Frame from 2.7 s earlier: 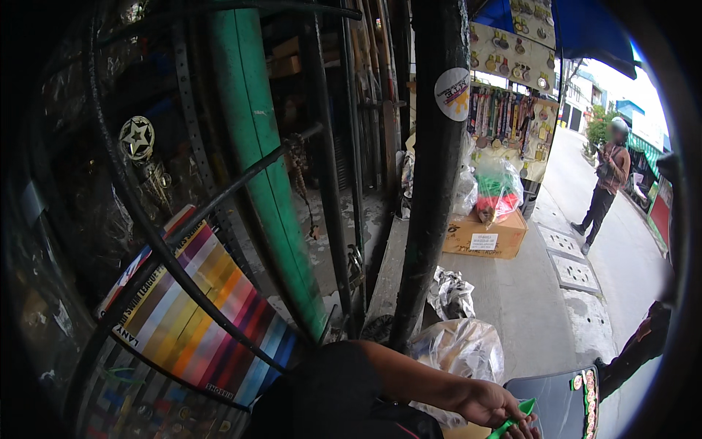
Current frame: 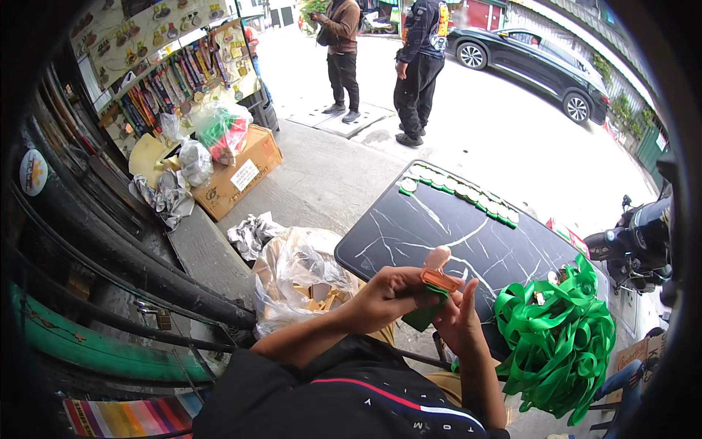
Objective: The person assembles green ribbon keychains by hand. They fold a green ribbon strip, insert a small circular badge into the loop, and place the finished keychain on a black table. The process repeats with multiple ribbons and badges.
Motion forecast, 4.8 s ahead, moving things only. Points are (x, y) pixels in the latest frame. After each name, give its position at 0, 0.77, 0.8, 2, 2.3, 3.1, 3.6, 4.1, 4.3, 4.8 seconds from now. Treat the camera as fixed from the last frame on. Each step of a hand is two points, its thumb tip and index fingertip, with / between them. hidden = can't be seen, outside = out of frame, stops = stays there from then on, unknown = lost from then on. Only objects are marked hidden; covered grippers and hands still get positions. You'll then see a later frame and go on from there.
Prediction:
round medal with green ribbon: (434, 291) (404, 309) (407, 310) (465, 329) (458, 324) (472, 331) (463, 268) (420, 200) stops
left hand: (432, 306)/(456, 286) (405, 317)/(390, 260) (406, 317)/(395, 262) (449, 340)/(459, 327) (439, 330)/(450, 319) (471, 346)/(449, 328) (451, 279)/(433, 277) (410, 188)/(407, 179) (409, 191)/(410, 187) (410, 192)/(410, 188)
right hand: (473, 277)/(423, 291) (413, 327)/(405, 305) (414, 327)/(406, 304) (478, 337)/(483, 331) (464, 332)/(474, 312) (477, 335)/(495, 320) (473, 275)/(481, 253) (422, 192)/(423, 181) stops

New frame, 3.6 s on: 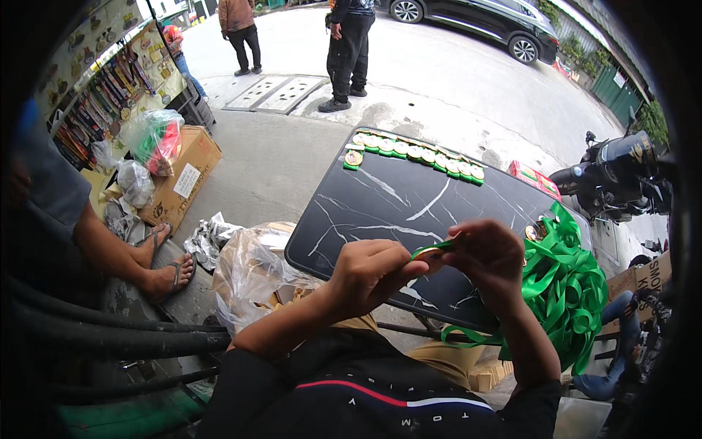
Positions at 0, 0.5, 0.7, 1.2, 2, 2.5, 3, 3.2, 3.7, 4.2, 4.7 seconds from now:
round medal with green ribbon: (432, 251) (366, 170) (370, 164) (368, 163) stops
left hand: (420, 272)/(398, 270) (356, 160)/(351, 151) (356, 164)/(356, 158) (357, 164)/(356, 160) (350, 162)/(349, 155) (418, 154)/(423, 149) (407, 152)/(399, 130) (402, 151)/(394, 132) (401, 151)/(392, 132) (402, 151)/(398, 135) (406, 151)/(402, 132)
right hand: (445, 260)/(451, 233) (370, 161)/(369, 149) (373, 157)/(372, 146) (372, 160)/(372, 147) (359, 170)/(368, 158) (387, 151)/(381, 148) (382, 141)/(375, 156) (381, 145)/(374, 151) (385, 141)/(374, 146) (381, 146)/(374, 142) (390, 147)/(380, 146)

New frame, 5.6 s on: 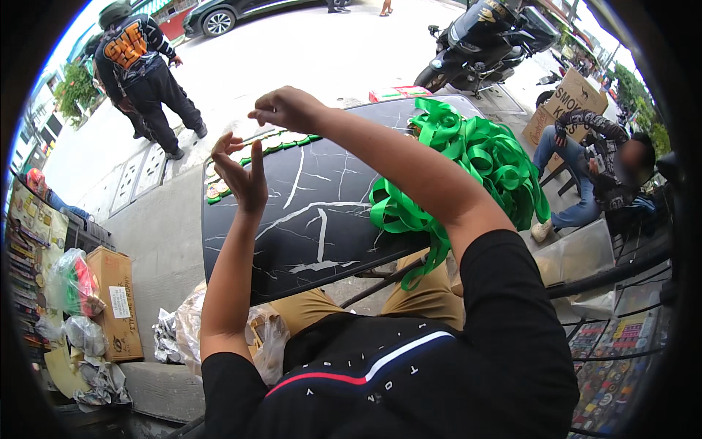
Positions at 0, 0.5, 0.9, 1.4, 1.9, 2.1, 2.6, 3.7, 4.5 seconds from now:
round medal with green ribbon: hidden (408, 148) (422, 87) (383, 290) (347, 251) (340, 243) (389, 219) (347, 270) (380, 229)
left hand: (260, 141)/(231, 132) (308, 155)/(307, 148) (372, 152)/(448, 190) (394, 347)/(391, 296) (378, 282)/(368, 242) (359, 267)/(338, 218) (376, 305)/(375, 276) (358, 266)/(361, 249) (416, 257)/(417, 242)
right hand: (259, 119)/(266, 120) (408, 147)/(403, 137) (428, 99)/(430, 86) (425, 337)/(428, 330) (366, 302)/(356, 272) (369, 296)/(361, 285) (404, 258)/(392, 256) (397, 310)/(385, 305) (406, 278)/(389, 271)

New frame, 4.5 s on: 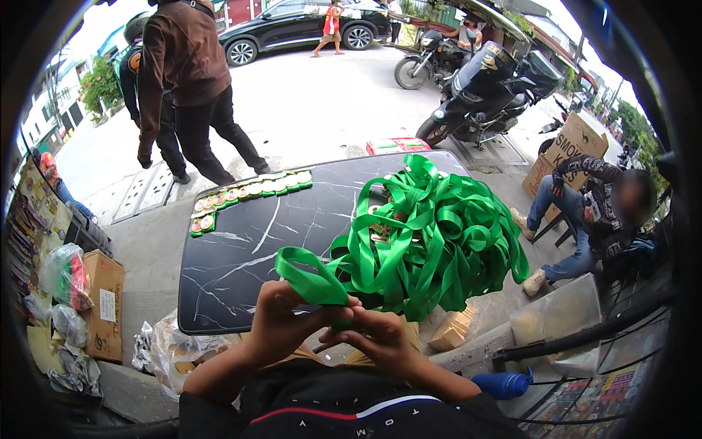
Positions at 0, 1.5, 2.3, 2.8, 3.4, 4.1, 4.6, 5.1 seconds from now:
round medal with green ribbon: (318, 285) (323, 311) (313, 321) (307, 332) (318, 322) (290, 316) (314, 298) (316, 295)
left hand: (342, 316)/(346, 301) (322, 296)/(322, 290) (307, 324)/(312, 292) (299, 339)/(311, 302) (308, 330)/(314, 290) (278, 314)/(244, 271) (253, 246)/(254, 265) (309, 300)/(315, 282)
right hand: (344, 332)/(328, 324) (327, 301)/(314, 294) (330, 320)/(319, 314) (323, 330)/(319, 322) (322, 335)/(313, 314) (316, 359)/(305, 347) (322, 348)/(307, 339) (328, 334)/(323, 328)

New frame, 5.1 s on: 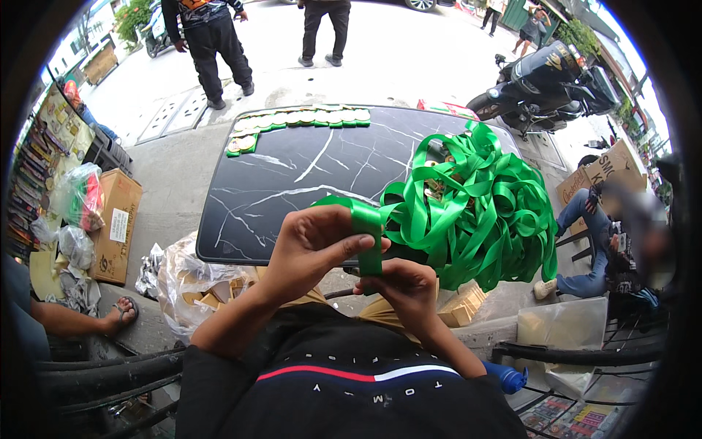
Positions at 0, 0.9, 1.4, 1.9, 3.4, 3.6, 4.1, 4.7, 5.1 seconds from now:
round medal with green ribbon: (369, 239) (373, 226) (370, 241) (362, 267) (295, 244) (278, 206) (334, 176) (271, 139) (216, 143)
left hand: (366, 244)/(375, 224) (376, 229)/(379, 213) (377, 250)/(383, 207) (367, 253)/(377, 228) (181, 161)/(202, 144) (236, 137)/(261, 125) (338, 155)/(358, 134) (253, 99)/(280, 72) (165, 98)/(203, 69)
right hand: (367, 284)/(364, 277) (367, 255)/(352, 242) (363, 267)/(354, 247) (362, 270)/(355, 251) (437, 314)/(424, 319) (407, 260)/(384, 270) (348, 172)/(327, 175) (308, 222)/(306, 201) (294, 238)/(287, 223)

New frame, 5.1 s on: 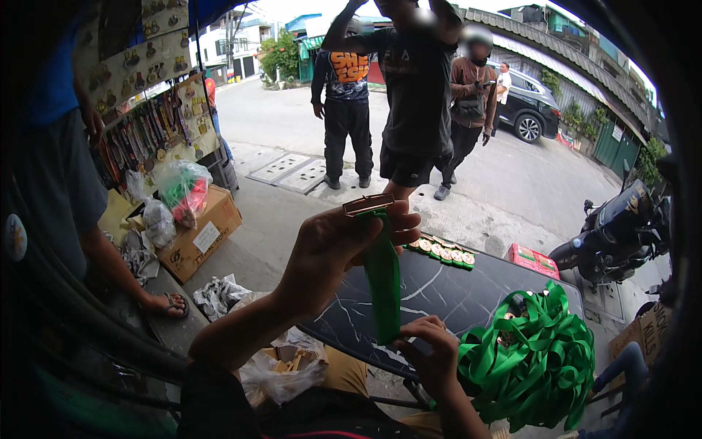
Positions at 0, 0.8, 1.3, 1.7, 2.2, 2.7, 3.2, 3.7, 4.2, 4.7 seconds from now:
round medal with green ribbon: (380, 258) (415, 312) (449, 310) (461, 288) (455, 278) (437, 277) (437, 296) (437, 298) (437, 297) (415, 360)
left hand: (378, 219)/(399, 202) (426, 235)/(444, 240) (466, 255)/(480, 259) (474, 263)/(493, 259) (466, 323)/(480, 243) (453, 294)/(456, 235) (449, 300)/(454, 261) (446, 269)/(458, 271) (447, 299)/(458, 286) (404, 363)/(430, 353)
right hand: (394, 346)/(396, 334) (418, 386)/(408, 380) (439, 385)/(446, 377) (450, 339)/(489, 308) (448, 330)/(492, 283) (444, 332)/(447, 318) (447, 331)/(447, 315) (446, 325)/(445, 317) (443, 308)/(465, 285) (438, 335)/(422, 335)

